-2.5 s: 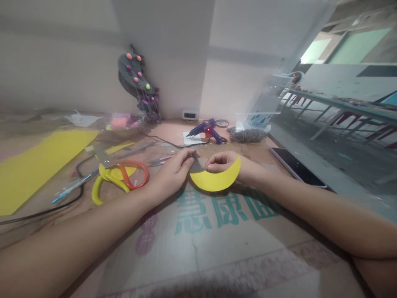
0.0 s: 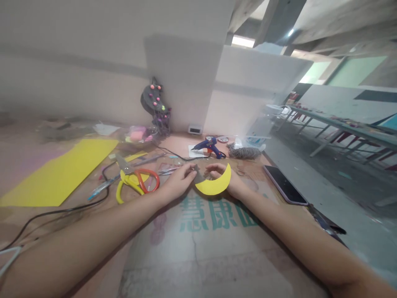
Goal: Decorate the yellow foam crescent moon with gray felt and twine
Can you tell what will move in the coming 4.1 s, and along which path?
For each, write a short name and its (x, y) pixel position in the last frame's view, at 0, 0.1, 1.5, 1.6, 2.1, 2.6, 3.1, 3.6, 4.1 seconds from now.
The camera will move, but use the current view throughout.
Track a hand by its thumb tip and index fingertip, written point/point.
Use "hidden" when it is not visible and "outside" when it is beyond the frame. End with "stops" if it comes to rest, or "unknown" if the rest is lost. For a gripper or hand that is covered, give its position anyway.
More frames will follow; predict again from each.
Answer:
yellow foam crescent moon with gray wrapped tip: (214, 186) (214, 187) (209, 174) (209, 175) (215, 169) (216, 167) (215, 168) (211, 172) (212, 171)
left hand: (197, 172)/(200, 169) (197, 172)/(199, 169) (194, 167)/(194, 161) (195, 167)/(194, 162) (199, 170)/(197, 172) (190, 164)/(190, 170) (195, 167)/(194, 170) stops
right hand: (210, 173)/(208, 170) (211, 172)/(208, 168) (220, 166)/(217, 173) (210, 175)/(214, 182) (213, 169)/(218, 183) (215, 167)/(219, 180) (215, 167)/(218, 180) (210, 173)/(214, 184) (212, 170)/(215, 180)

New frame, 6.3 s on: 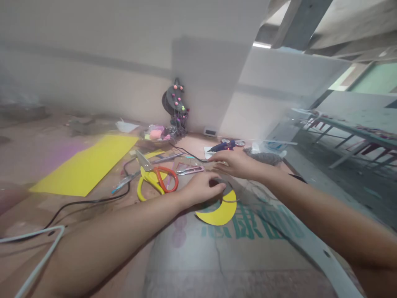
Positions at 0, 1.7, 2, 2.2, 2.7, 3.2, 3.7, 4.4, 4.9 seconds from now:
yellow foam crescent moon with gray wrapped tip: (223, 213) (221, 212) (222, 213) (222, 212) (222, 214) (222, 211) (222, 204) stops
pink thread snips: (189, 171) (189, 171) (189, 171) (189, 171) (186, 171) (204, 152) (236, 187) (238, 189) (233, 189)

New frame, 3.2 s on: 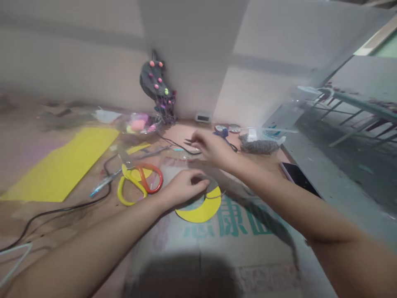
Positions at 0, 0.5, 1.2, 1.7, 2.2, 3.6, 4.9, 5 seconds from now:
pink thread snips: (193, 143) (226, 180) (227, 182) (223, 182) (219, 184) stops
left hand: (208, 181)/(209, 183) (208, 178)/(205, 182) (209, 180)/(204, 187) stops
right hand: (196, 147)/(192, 145) (227, 176)/(224, 170) (226, 186)/(221, 177) (225, 184)/(218, 177) stops

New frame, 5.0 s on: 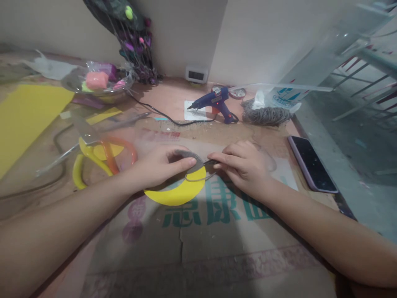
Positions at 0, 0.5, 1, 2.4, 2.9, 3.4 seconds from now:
pink thread snips: (212, 163) (214, 161) (212, 163) (209, 149) (211, 153) (211, 153)
smartphone in lilac case: (311, 164) (311, 164) (311, 164) (311, 164) (311, 164) (306, 155)
right hand: (216, 166)/(208, 157) (218, 164)/(210, 155) (215, 167)/(208, 157) (219, 154)/(210, 138) (261, 172)/(253, 156) (294, 162)/(312, 151)

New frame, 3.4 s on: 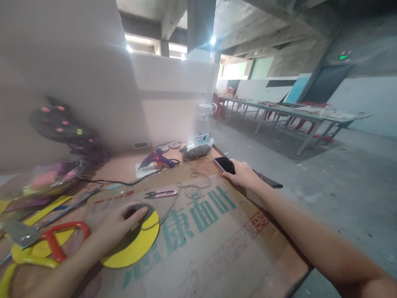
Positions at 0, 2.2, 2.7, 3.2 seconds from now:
smartphone in lilac case: (226, 166) (215, 183) (212, 180) (212, 180)
right hand: (223, 173)/(229, 162) (222, 181)/(220, 172) (225, 176)/(223, 171) (212, 216)/(211, 179)

